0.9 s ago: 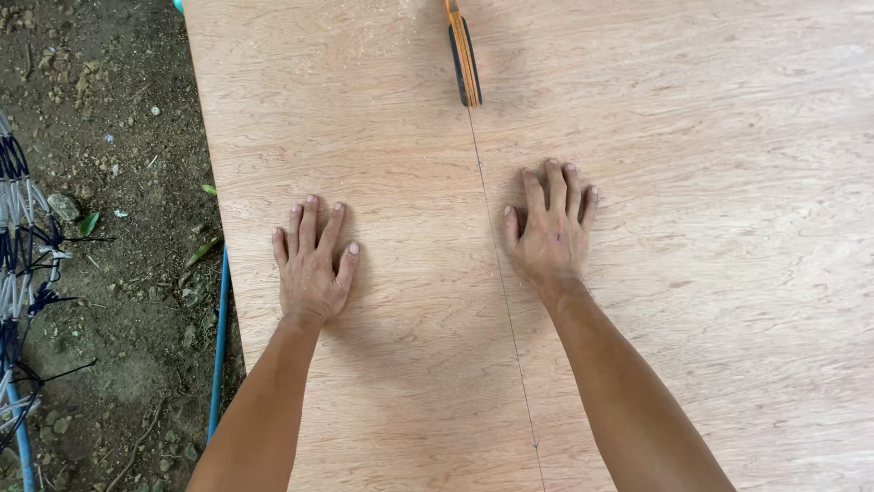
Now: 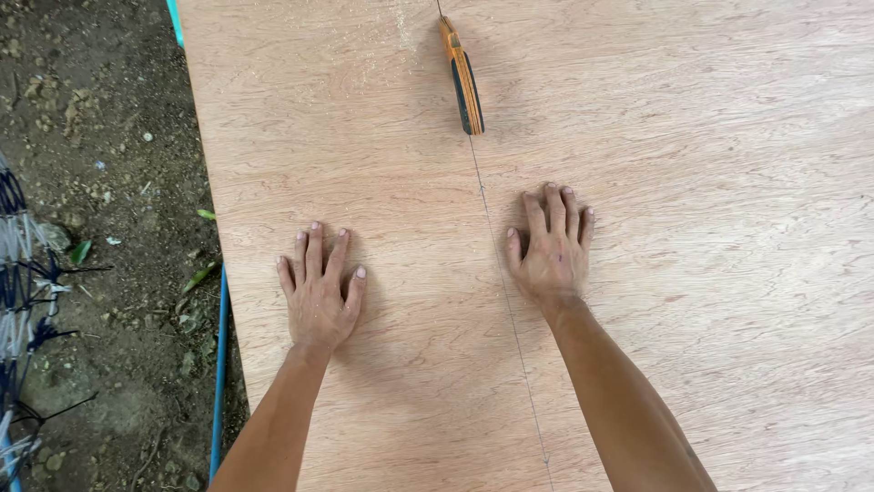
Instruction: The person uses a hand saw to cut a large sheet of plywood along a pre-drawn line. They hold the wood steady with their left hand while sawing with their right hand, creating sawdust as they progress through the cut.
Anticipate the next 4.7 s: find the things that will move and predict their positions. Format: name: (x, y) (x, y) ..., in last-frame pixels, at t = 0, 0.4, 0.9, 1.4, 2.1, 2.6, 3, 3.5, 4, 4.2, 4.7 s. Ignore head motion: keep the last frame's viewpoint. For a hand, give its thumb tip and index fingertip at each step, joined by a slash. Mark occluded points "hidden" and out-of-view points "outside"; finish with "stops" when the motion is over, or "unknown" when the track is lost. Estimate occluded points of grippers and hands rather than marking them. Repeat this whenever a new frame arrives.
left hand: (364, 267)/(345, 230) (594, 244)/(583, 198) (599, 227)/(590, 217) (588, 205)/(579, 197) (423, 222)/(405, 187) (425, 223)/(409, 187) (428, 202)/(412, 163) (431, 150)/(413, 114) (432, 153)/(414, 116) (434, 153)/(416, 117) (437, 158)/(418, 120)
right hand: (512, 233)/(527, 194) (502, 240)/(528, 198) (495, 249)/(532, 211) (496, 238)/(528, 199) (509, 233)/(525, 193) (510, 235)/(525, 196) (512, 234)/(528, 196) (514, 216)/(533, 183) (442, 62)/(459, 46) (455, 88)/(468, 66) (449, 67)/(461, 52)

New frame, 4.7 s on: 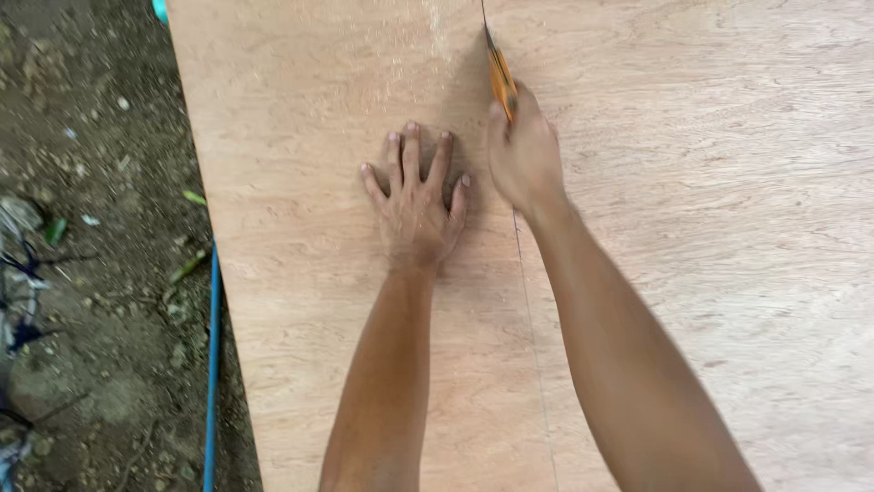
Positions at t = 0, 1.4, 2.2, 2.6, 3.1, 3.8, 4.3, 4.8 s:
hand saw with orange and black handle: (504, 90) (500, 81) (523, 174) (492, 63) (521, 172) (500, 86) (512, 137) (542, 250)
right hand: (498, 93)/(510, 70) (495, 97)/(508, 73) (522, 217)/(542, 183) (483, 84)/(501, 61) (514, 198)/(535, 161) (493, 111)/(507, 90) (507, 155)/(524, 136) (530, 263)/(558, 221)

